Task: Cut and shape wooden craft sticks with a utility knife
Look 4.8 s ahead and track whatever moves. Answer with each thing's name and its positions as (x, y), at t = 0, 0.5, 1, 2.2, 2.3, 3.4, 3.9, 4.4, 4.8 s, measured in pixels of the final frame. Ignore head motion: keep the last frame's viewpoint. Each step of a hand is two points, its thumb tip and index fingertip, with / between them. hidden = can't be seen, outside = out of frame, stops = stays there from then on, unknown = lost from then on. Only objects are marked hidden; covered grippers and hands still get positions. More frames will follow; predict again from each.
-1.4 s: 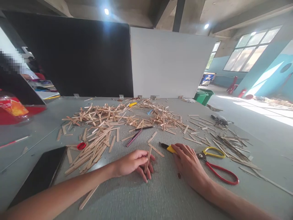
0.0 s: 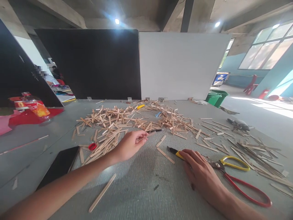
wooden craft stick: (156, 152) (149, 143) stops
wooden craft stick: hidden (124, 130) (154, 163) (154, 163) (154, 163) (169, 181) (167, 183) (169, 177) (176, 180)
black pen: (155, 131) (155, 131) (155, 131) (179, 176) (198, 186) (199, 183) (193, 178) stops
left hand: (145, 138)/(148, 136) (126, 130)/(126, 126) (146, 155)/(142, 162) (170, 187)/(166, 189) (161, 189)/(162, 185) (158, 190)/(162, 188) (161, 190)/(163, 185) (162, 190)/(165, 183) (167, 193)/(170, 182)
right hand: (185, 161)/(178, 154) (185, 161)/(178, 154) (184, 164)/(181, 162) (184, 168)/(179, 162) (184, 168)/(180, 168) (185, 163)/(182, 159) (184, 164)/(181, 157) (184, 164)/(179, 157) (184, 165)/(178, 155)

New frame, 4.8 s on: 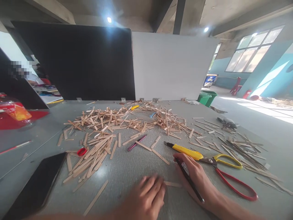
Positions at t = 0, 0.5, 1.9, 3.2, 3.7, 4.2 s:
wooden craft stick: (171, 184) (166, 179) (168, 173) stops
black pen: (189, 180) (188, 188) (188, 191) stops
left hand: (163, 197)/(165, 185) (158, 192)/(163, 183) (162, 195)/(164, 181) stops
right hand: (179, 167)/(173, 156) (174, 176)/(170, 179) (174, 172)/(174, 177) stops

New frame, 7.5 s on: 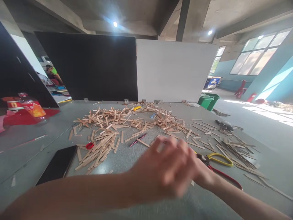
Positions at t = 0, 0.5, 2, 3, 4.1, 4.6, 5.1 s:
black pen: hidden (184, 167) (180, 172) (180, 175) (178, 173) (177, 173) (178, 175)
purple pen: (138, 140) (140, 137) (157, 156) hidden hidden hidden hidden
left hand: (175, 154)/(176, 144) (136, 143)/(135, 138) (148, 173)/(146, 169) (159, 192)/(157, 185) (162, 195)/(161, 181) (136, 124)/(136, 120) (148, 132)/(148, 126)

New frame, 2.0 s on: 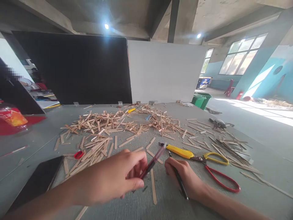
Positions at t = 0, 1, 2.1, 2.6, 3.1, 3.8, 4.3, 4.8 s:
purple pen: (152, 164) hidden hidden hidden hidden hidden (124, 117) (124, 117)
pile of wooden craft sticks: (133, 123) (133, 123) (133, 123) (133, 123) (133, 125) (132, 121) (139, 123) (142, 118)
left hand: (142, 185)/(140, 180) (156, 202)/(154, 195) (160, 205)/(158, 189) (129, 128)/(130, 124) (144, 135)/(143, 130) (124, 126)/(123, 121) (156, 146)/(159, 139) (162, 128)/(162, 123)
right hand: (167, 166)/(172, 174) (167, 169)/(170, 177) (164, 167)/(170, 175) (165, 167)/(169, 177) (164, 169)/(168, 178) (167, 171)/(171, 179) (167, 170)/(170, 179) (171, 174)/(174, 177)

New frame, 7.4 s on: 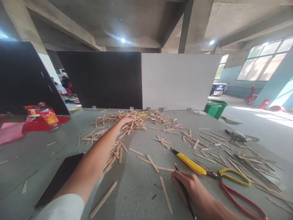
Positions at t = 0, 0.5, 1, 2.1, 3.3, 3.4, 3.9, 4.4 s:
wooden craft stick: (166, 195) (166, 195) (166, 195) (166, 195) (168, 197) (169, 198) (167, 199) (165, 188)
black pen: (185, 193) (185, 193) (181, 187) (184, 194) (185, 193) (185, 192) (184, 193) (192, 190)
pile of wooden craft sticks: (139, 121) (146, 123) (141, 121) (145, 117) stops
left hand: (136, 117)/(135, 115) (156, 122)/(156, 119) (129, 119)/(128, 116) (135, 124)/(135, 120) (168, 206)/(172, 202) (168, 208)/(171, 202) (161, 208)/(168, 197) (160, 205)/(163, 193)
right hand: (176, 183)/(179, 190) (174, 182)/(181, 192) (171, 181)/(176, 189) (177, 185)/(180, 190) (176, 181)/(178, 190) (176, 181)/(180, 190) (177, 183)/(180, 190) (179, 175)/(176, 170)

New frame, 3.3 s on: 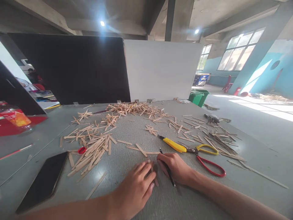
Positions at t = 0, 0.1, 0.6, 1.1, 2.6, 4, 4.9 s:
wooden craft stick: (155, 176) (155, 176) (155, 177) (152, 169) (149, 170) (147, 168) (146, 171)
black pen: (168, 169) (168, 169) (167, 170) (172, 166) (163, 155) (166, 149) (167, 148)
left hand: (153, 182)/(157, 178) (153, 184)/(156, 179) (148, 185)/(154, 175) (146, 183)/(150, 173) (148, 190)/(149, 178) (155, 187)/(151, 168) (151, 184)/(149, 166)
right hand: (160, 162)/(162, 168) (161, 162)/(163, 168) (161, 163)/(164, 169) (162, 156)/(160, 153) (146, 160)/(154, 166) (148, 148)/(155, 159) (147, 149)/(155, 156)

